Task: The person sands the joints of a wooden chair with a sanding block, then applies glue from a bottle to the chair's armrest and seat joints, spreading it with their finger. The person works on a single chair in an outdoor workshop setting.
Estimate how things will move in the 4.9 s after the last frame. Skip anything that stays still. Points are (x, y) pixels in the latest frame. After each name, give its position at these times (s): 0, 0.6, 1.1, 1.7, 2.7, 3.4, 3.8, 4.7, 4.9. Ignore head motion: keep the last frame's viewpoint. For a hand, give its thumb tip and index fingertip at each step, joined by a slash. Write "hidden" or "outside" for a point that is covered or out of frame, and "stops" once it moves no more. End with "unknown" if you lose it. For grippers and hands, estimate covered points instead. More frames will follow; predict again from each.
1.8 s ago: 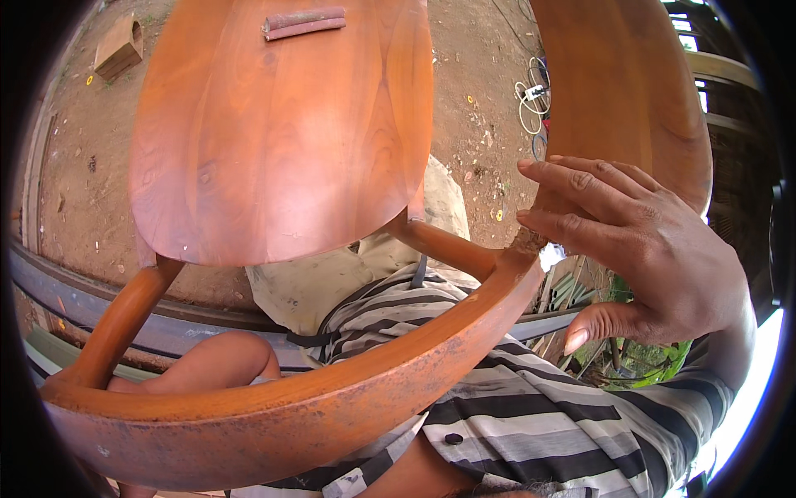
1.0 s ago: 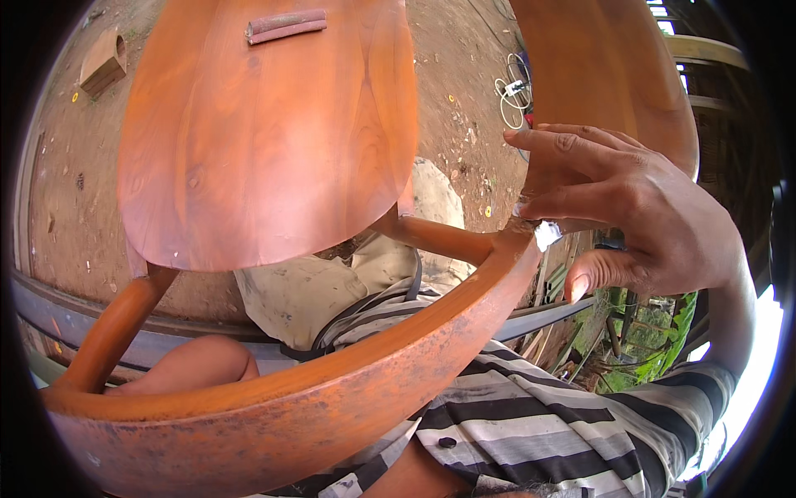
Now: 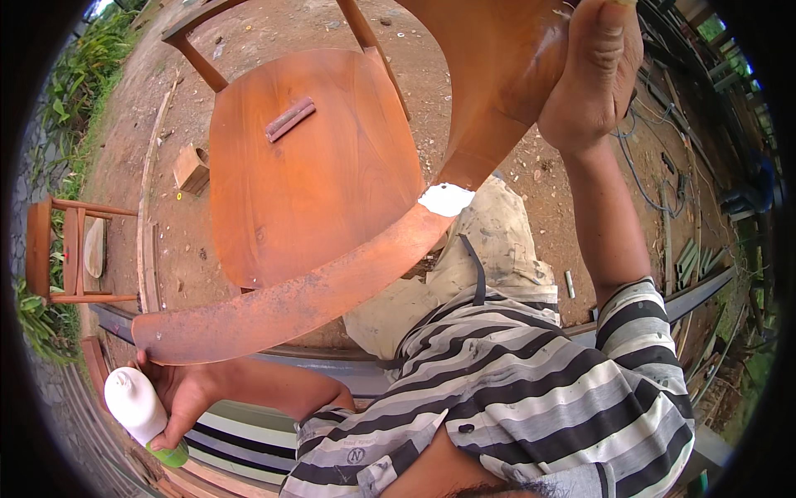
wooden armchair with curved backrest: (330, 181) (403, 159) (326, 105) (320, 101) (310, 100) stops
white glue bottle with green label: (144, 416) (96, 355) (36, 212) (36, 202) (31, 194) hidden (32, 189) stops
left hand: (156, 454)/(116, 389) (82, 365)/(84, 296) unknown

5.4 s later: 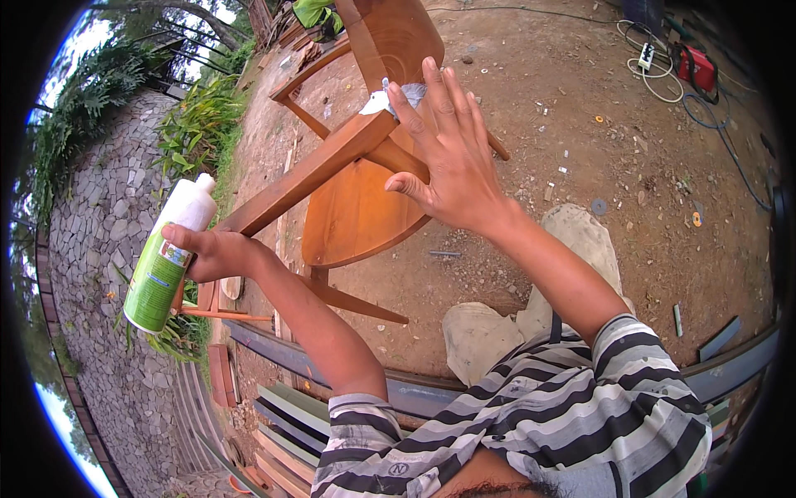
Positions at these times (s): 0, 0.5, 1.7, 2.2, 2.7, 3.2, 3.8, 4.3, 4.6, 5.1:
wooden armchair with curved backrest: (366, 178) (365, 179) (381, 185) (383, 184) (393, 192) (399, 204) (407, 211) (389, 216) stops
white glue bottle with green label: (169, 254) (170, 256) (181, 283) (180, 286) (196, 315) (223, 353) (226, 379) (259, 406) (283, 272) (315, 251)
left hand: (164, 229)/(168, 233) (163, 233)/(168, 234) (176, 262)/(174, 258) (175, 265)/(173, 258) (188, 297)/(195, 291) (213, 341)/(217, 324) (212, 386)/(214, 356) (241, 408)/(259, 367) (276, 250)/(288, 258) (313, 234)/(312, 244)

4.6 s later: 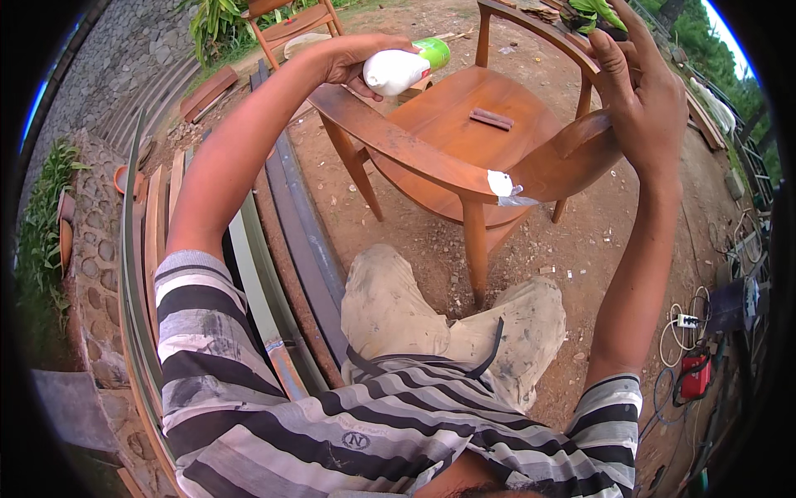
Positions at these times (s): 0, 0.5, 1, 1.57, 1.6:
white glue bottle with green label: (405, 66) (415, 92) (362, 38) stops
left hand: (418, 51)/(406, 68) (428, 82)/(413, 87) (346, 42)/(325, 26) (301, 49)/(266, 46) (301, 55)/(268, 52)
right hand: (591, 27)/outside (531, 9)/outside (467, 7)/outside (440, 30)/(390, 40) (440, 34)/(393, 46)

